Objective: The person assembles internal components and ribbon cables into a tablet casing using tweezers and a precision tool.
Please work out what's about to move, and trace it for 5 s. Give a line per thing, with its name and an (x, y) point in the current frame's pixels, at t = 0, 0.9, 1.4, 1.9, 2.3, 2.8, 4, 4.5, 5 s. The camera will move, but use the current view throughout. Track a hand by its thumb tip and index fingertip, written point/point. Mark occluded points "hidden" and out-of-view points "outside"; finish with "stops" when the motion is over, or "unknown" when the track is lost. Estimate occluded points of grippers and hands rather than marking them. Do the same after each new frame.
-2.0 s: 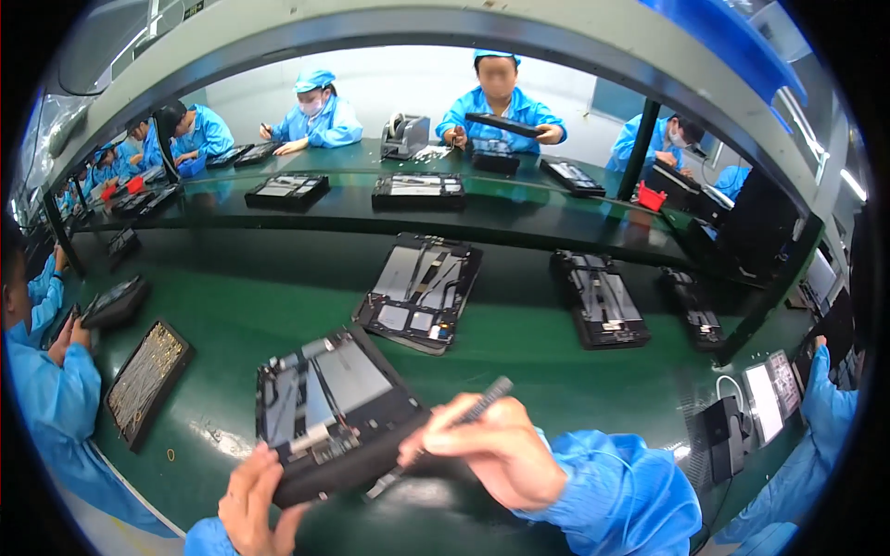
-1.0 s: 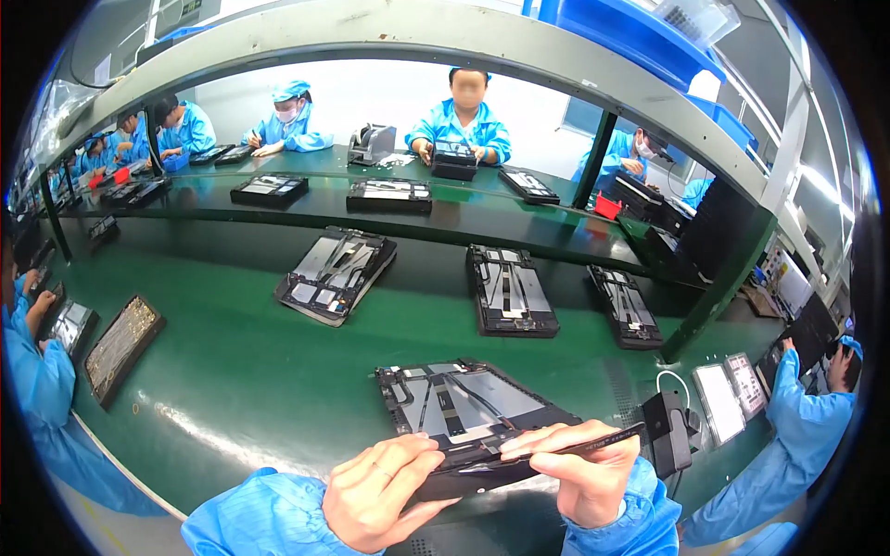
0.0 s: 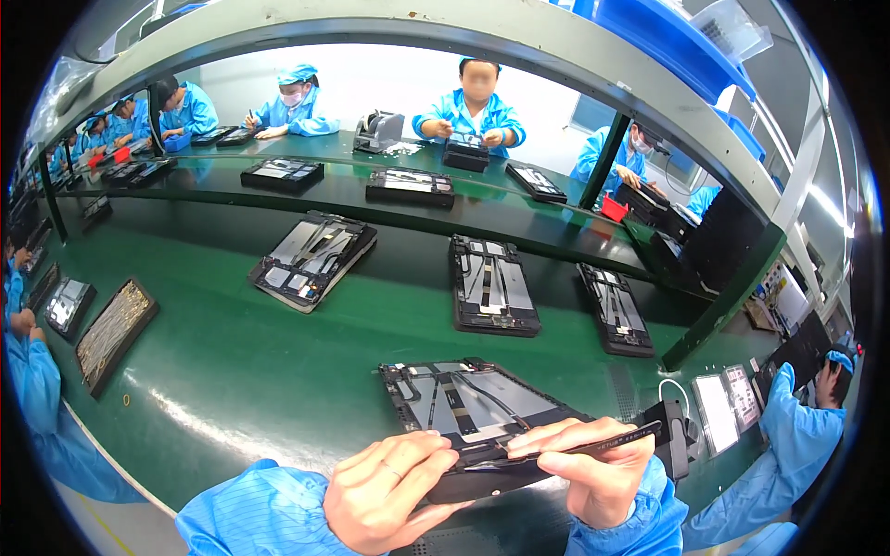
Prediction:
black tweezers: (587, 448) (617, 443) (669, 377) (617, 362) (630, 527) (587, 538) (632, 433) (638, 428) (649, 423)
open tablet casing on black foam pad: (480, 423) (551, 398) (606, 382) (572, 400) (540, 458) (542, 451) (606, 414) (608, 415) (623, 412)
left hand: (452, 501)/(452, 454) (476, 488)/(481, 462) (442, 428)/(444, 383) (465, 456)/(485, 426) (511, 542)/(518, 528) (525, 534)/(525, 517) (483, 504)/(504, 462) (502, 504)/(515, 468) (519, 502)/(532, 467)
right hand: (547, 466)/(542, 447) (571, 449)/(579, 432) (663, 368)/(657, 365) (635, 358)/(623, 353) (601, 554)/(593, 540) outside/(552, 550) (617, 439)/(613, 433) (618, 439)/(613, 430) (630, 434)/(625, 428)

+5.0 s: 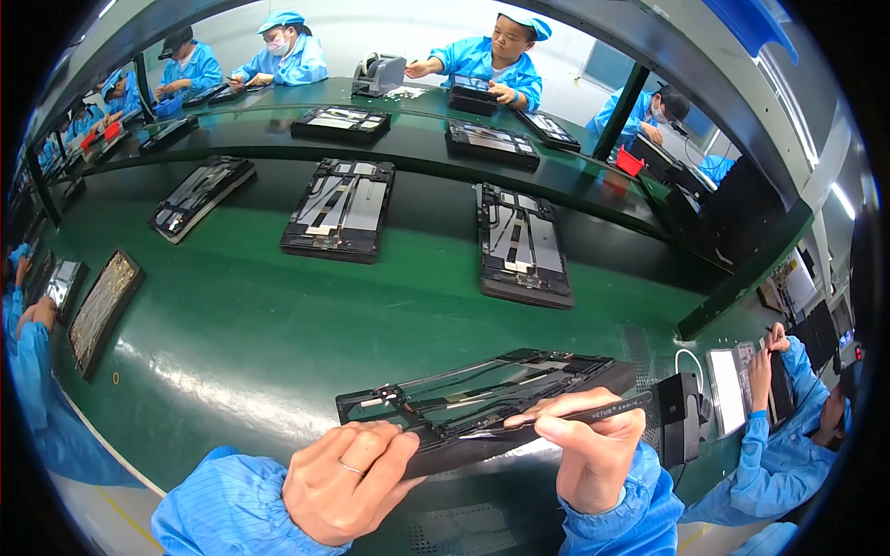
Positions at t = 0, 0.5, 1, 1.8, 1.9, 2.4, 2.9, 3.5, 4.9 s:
black tweezers: (581, 416) (603, 416) (661, 386) (620, 365) (615, 357) (584, 273) (454, 259) (557, 266) (530, 254)
open tablet casing on black foam pad: (484, 403) (518, 401) (488, 343) (400, 221) (405, 224) (419, 223) (402, 225) stops
open tablet casing on black foam pad: (341, 210) (341, 210) (341, 210) (341, 210) (341, 210) (341, 210) (322, 214) (265, 219) (238, 369)
open tablet casing on black foam pad: (523, 245) (523, 245) (523, 245) (523, 245) (523, 245) (523, 245) (523, 245) (523, 245) (482, 234)
left hand: (407, 476)/(408, 440) (427, 476)/(437, 436) (370, 432)/(374, 378) (451, 264)/(452, 249) (462, 267)/(463, 251) (486, 267)/(487, 251) (298, 237)/(260, 239) (218, 228)/(199, 231) (456, 304)/(443, 265)
right hand: (549, 426)/(546, 416) (565, 424)/(561, 413) (652, 390)/(664, 376) (617, 365)/(616, 360) (612, 355)/(612, 351) (582, 268)/(578, 262) (453, 253)/(449, 253) (562, 262)/(558, 260) (530, 250)/(528, 248)

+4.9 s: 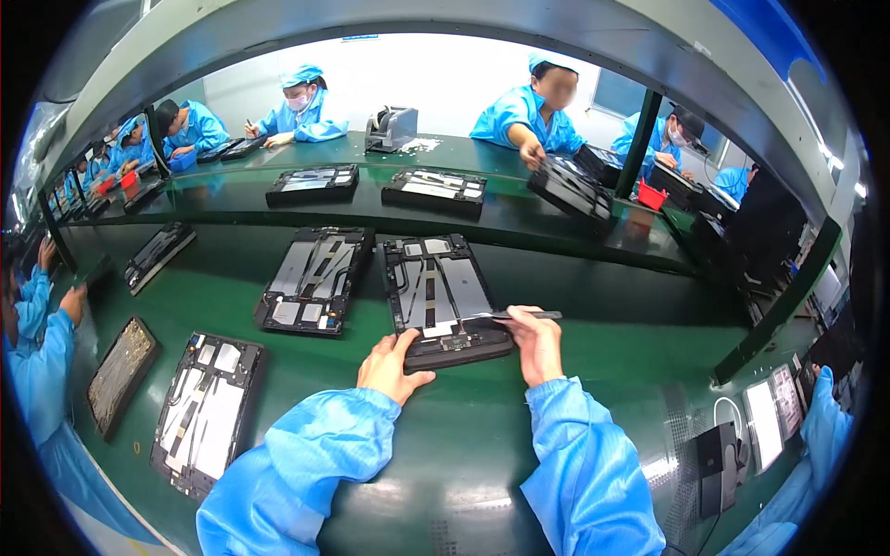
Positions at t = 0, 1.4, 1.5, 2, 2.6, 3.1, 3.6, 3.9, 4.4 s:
black tweezers: (515, 316) (573, 539) (573, 538) (580, 525) (598, 525) (613, 502) (636, 345) (603, 343) (742, 424)
open tablet casing on black foam pad: (442, 299) (565, 316) (565, 316) (565, 316) (565, 316) (565, 316) (565, 316) (553, 313) (675, 431)
left hand: (430, 375)/(416, 333) outside outside outside/(507, 555) outside outside/(541, 550) (523, 404)/(516, 361) (515, 379)/(509, 336) (604, 487)/(620, 452)
right hand: (514, 312)/(513, 309) (541, 548)/(539, 535) (542, 548)/(539, 536) (562, 537)/(559, 524) (580, 534)/(577, 523) (603, 509)/(602, 503) (630, 345)/(625, 342) (612, 339)/(606, 336) (751, 418)/(749, 414)

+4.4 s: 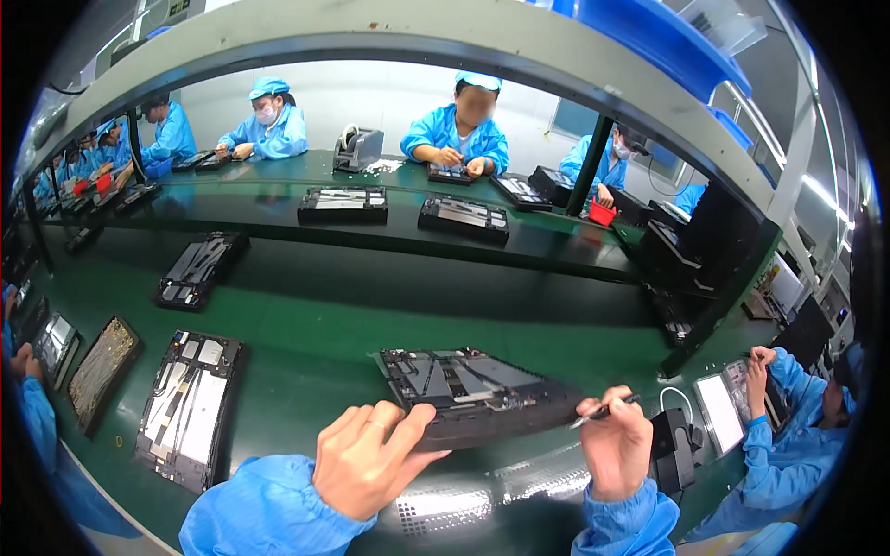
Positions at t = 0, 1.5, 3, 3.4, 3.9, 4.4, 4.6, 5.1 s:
black tweezers: (605, 410) (608, 487) (676, 365) (592, 371) (559, 496) outside outside outside
open tablet casing on black foam pad: (473, 395) (507, 486) (579, 401) (502, 423) (373, 487) (305, 502) (308, 501) (315, 501)
left hand: (431, 451)/(425, 410) (462, 538)/(453, 504) (456, 439)/(447, 391) (415, 460)/(418, 425) (342, 546)/(352, 528) (284, 555)/(284, 537) stops
right hand: (617, 405)/(613, 400) (573, 499)/(571, 486) (669, 357)/(667, 354) (607, 365)/(602, 362) (558, 506)/(562, 486) outside outside outside

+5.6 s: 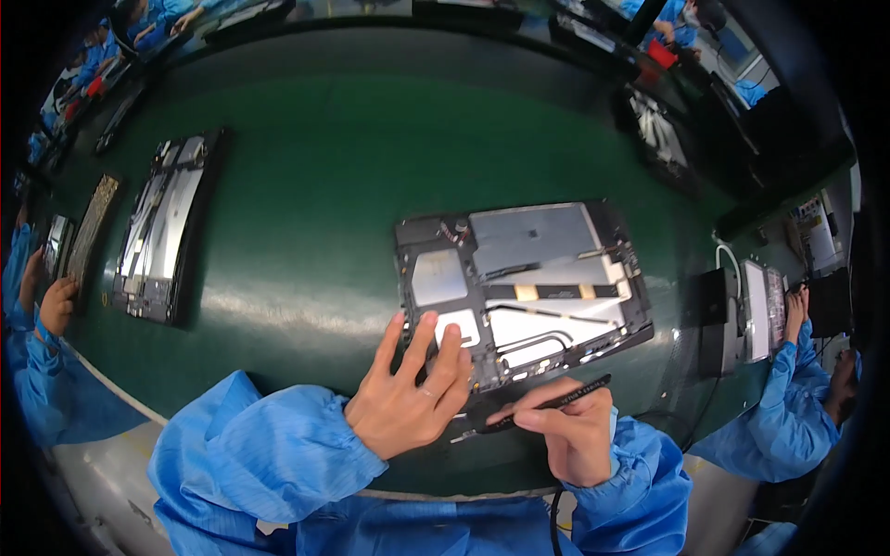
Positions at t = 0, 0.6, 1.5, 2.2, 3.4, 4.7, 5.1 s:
black tweezers: (540, 407) (671, 310) (663, 304) (712, 303) (579, 351) (695, 216) (669, 172)
open tablet casing on black foam pad: (520, 292) (573, 272) (563, 269) (489, 189) (393, 78) stops
open tablet casing on black foam pad: (658, 135) (658, 135) (658, 135) (658, 135) (658, 135) (658, 135) (630, 123)
left hand: (443, 386)/(457, 360) (464, 372)/(479, 310) (460, 369)/(471, 310) (411, 256)/(446, 173) (485, 430)/(500, 375) (568, 290)/(574, 246) (570, 173)/(571, 141)
right hand: (522, 418)/(517, 413) (653, 316)/(651, 305) (633, 315)/(639, 292) (703, 307)/(705, 291) (555, 358)/(553, 341) (702, 213)/(697, 211) (669, 166)/(665, 164)

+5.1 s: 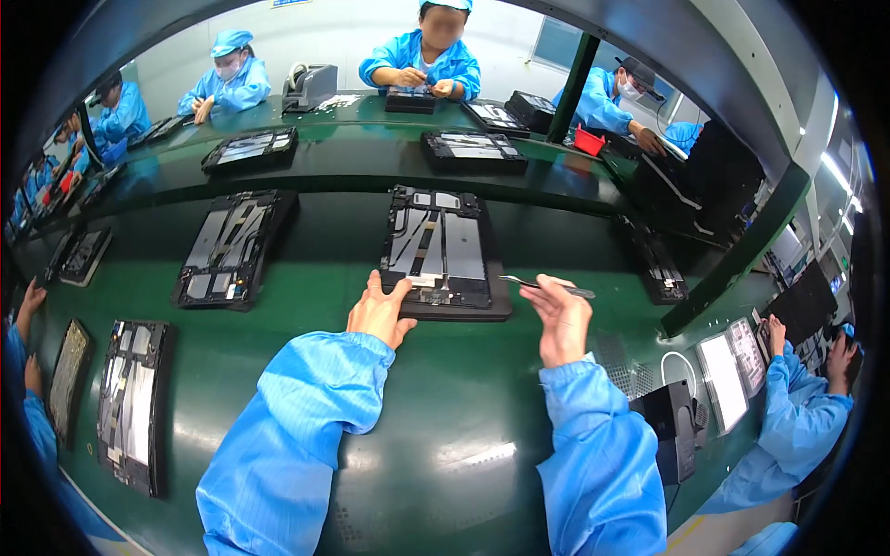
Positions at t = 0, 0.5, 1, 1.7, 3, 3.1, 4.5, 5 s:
black tweezers: (548, 286) (517, 280) (624, 335) outside outside outside (522, 370) outside
open tablet casing on black foam pad: (442, 253) (453, 248) (531, 360) hidden hidden hidden (318, 455) (159, 463)
left hand: (410, 325)/(407, 284) (420, 321)/(412, 286) (425, 411)/(433, 364) outside outside outside (265, 477)/(261, 449) (275, 531)/(269, 520)
right hand: (545, 279)/(542, 277) (513, 274)/(512, 273) (641, 334)/(636, 325) outside outside outside (542, 368)/(540, 357) outside

